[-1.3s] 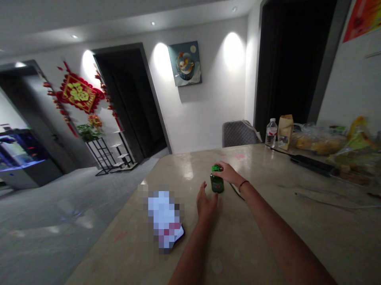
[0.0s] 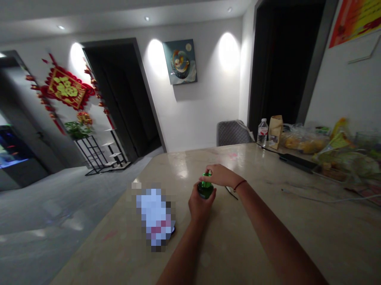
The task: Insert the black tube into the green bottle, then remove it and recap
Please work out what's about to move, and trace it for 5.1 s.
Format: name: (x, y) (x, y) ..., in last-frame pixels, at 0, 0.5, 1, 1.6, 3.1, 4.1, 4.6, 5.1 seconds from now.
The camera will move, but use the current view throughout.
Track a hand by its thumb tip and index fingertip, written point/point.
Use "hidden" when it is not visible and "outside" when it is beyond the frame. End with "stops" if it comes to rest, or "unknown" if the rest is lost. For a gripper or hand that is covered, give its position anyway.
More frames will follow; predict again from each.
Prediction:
green bottle cap: (207, 177) (207, 178) (208, 179) (210, 180) (207, 180) (206, 180) (205, 179) (221, 162)
right hand: (199, 179)/(206, 178) (200, 179)/(206, 177) (205, 182)/(204, 166) (208, 180)/(208, 171) (212, 181)/(202, 175) (209, 179)/(205, 176) (210, 176)/(208, 170) (223, 166)/(223, 160)

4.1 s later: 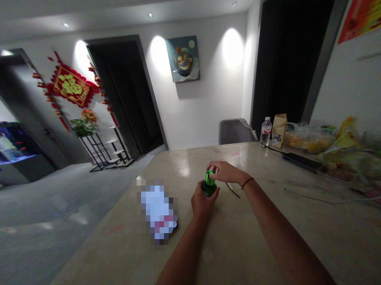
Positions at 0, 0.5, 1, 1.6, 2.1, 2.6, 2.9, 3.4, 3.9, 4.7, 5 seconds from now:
green bottle cap: hidden hidden (224, 159) (237, 172) stops
short white stick: (230, 186) (230, 186) (230, 186) (230, 186) (230, 186) (227, 181) (218, 171) (211, 166) (211, 170) (209, 178) (207, 179)
right hand: (211, 176)/(208, 173) (212, 174)/(210, 168) (225, 164)/(225, 158) (237, 176)/(239, 169) (225, 180)/(227, 179) (229, 183)/(229, 181) (224, 170)/(223, 174) (215, 159)/(214, 154) (211, 163)/(207, 161) (207, 178)/(207, 179) (209, 178)/(206, 179)

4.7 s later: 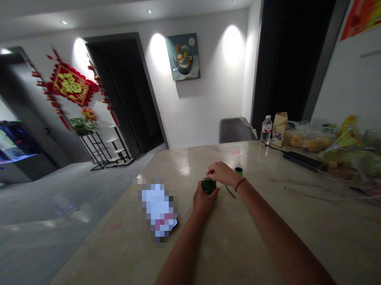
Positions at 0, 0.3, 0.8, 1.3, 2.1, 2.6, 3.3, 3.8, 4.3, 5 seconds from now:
thin black tube: (227, 188) (227, 188) (227, 188) (225, 183) (220, 176) (219, 146) (206, 157) (208, 166) (207, 167) (205, 171)
right hand: (207, 177)/(207, 177) (209, 176)/(206, 177) (216, 166)/(214, 168) (225, 183)/(225, 180) (222, 178)/(218, 178) (215, 155)/(215, 150) (206, 166)/(205, 162) (207, 166)/(205, 163) (206, 165)/(204, 164) (208, 180)/(205, 171)

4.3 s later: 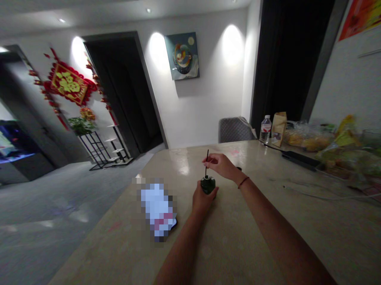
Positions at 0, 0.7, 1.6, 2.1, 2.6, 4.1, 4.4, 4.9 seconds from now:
green glass bottle: (208, 186) (207, 186) (210, 182) (211, 180) (208, 180) (207, 169) (207, 167) (209, 166)
thin black tube: (206, 167) (204, 171) (202, 163) (201, 162) (199, 164) (200, 156) (200, 153) (203, 153)
left hand: (217, 188)/(207, 183) (217, 188)/(207, 183) (214, 196)/(205, 185) (201, 194)/(204, 184) (201, 192)/(202, 185) (203, 193)/(201, 186) stops
right hand: (205, 164)/(203, 164) (207, 179)/(204, 170) (215, 192)/(208, 181) (210, 189)/(211, 177) (209, 193)/(207, 176) (206, 179)/(207, 168) (206, 177)/(209, 164) (208, 175)/(210, 163)

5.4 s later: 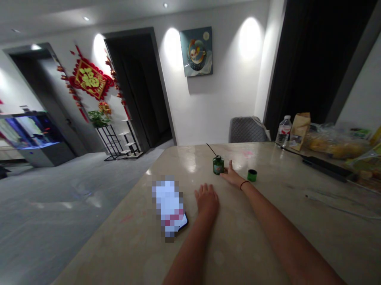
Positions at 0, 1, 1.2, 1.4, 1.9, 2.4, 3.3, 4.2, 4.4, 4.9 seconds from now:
thin black tube: (213, 151) (213, 151) (213, 151) (213, 151) (213, 151) (212, 151) (216, 144) (241, 176) (243, 183) (243, 183)
left hand: (214, 192)/(212, 186) (207, 193)/(212, 174) (211, 190)/(207, 175) (217, 187)/(215, 195) (218, 187)/(217, 196) stops
right hand: (220, 175)/(232, 160) (245, 190)/(232, 172) (233, 176)/(226, 161) (224, 163)/(220, 153) (220, 158)/(220, 161) (218, 156)/(218, 158) (218, 148)/(218, 148) (238, 176)/(242, 176) (229, 165)/(228, 164) (218, 158)/(217, 159)

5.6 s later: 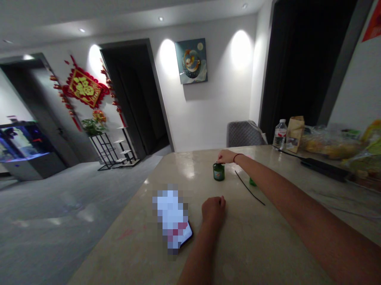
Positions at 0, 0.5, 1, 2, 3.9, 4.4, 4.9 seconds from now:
green bottle cap: (252, 182) (252, 182) (252, 182) (252, 182) (252, 182) (179, 189) (202, 183)
right hand: (218, 162)/(220, 164) (217, 162)/(216, 162) (218, 162)/(214, 161) (219, 163)/(216, 159) (177, 177)/(174, 175) (180, 197)/(178, 192) (201, 189)/(199, 187)

